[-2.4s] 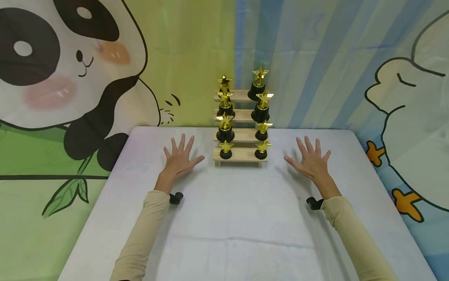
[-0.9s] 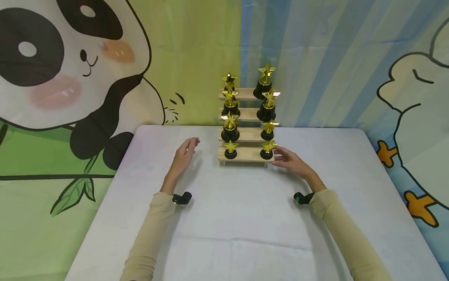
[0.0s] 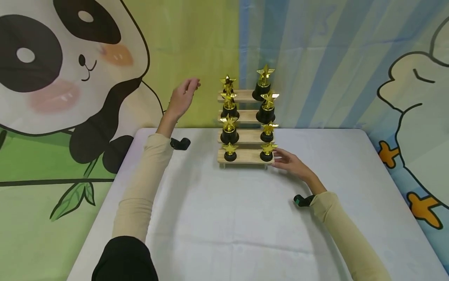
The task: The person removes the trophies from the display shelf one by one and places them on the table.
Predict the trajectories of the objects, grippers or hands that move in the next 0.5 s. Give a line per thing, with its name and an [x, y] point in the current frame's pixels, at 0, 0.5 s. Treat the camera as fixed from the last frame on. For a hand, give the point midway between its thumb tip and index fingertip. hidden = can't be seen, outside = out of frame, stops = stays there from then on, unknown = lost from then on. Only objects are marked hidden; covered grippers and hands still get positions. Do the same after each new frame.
left hand: [197, 80] [241, 49]

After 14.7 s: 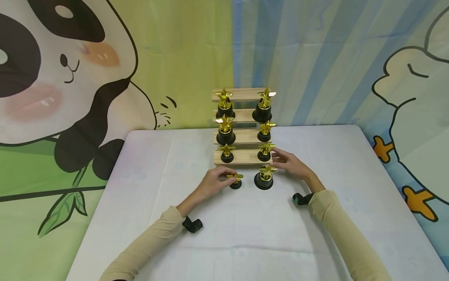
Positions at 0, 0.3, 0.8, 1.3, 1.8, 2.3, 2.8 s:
left hand: [235, 178] [234, 179] [232, 180] [208, 168] [190, 129] [225, 95] [263, 76]

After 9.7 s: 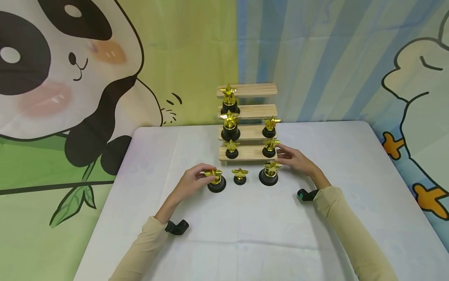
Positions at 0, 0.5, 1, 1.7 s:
left hand: [213, 175] [212, 175] [206, 161] [207, 76]

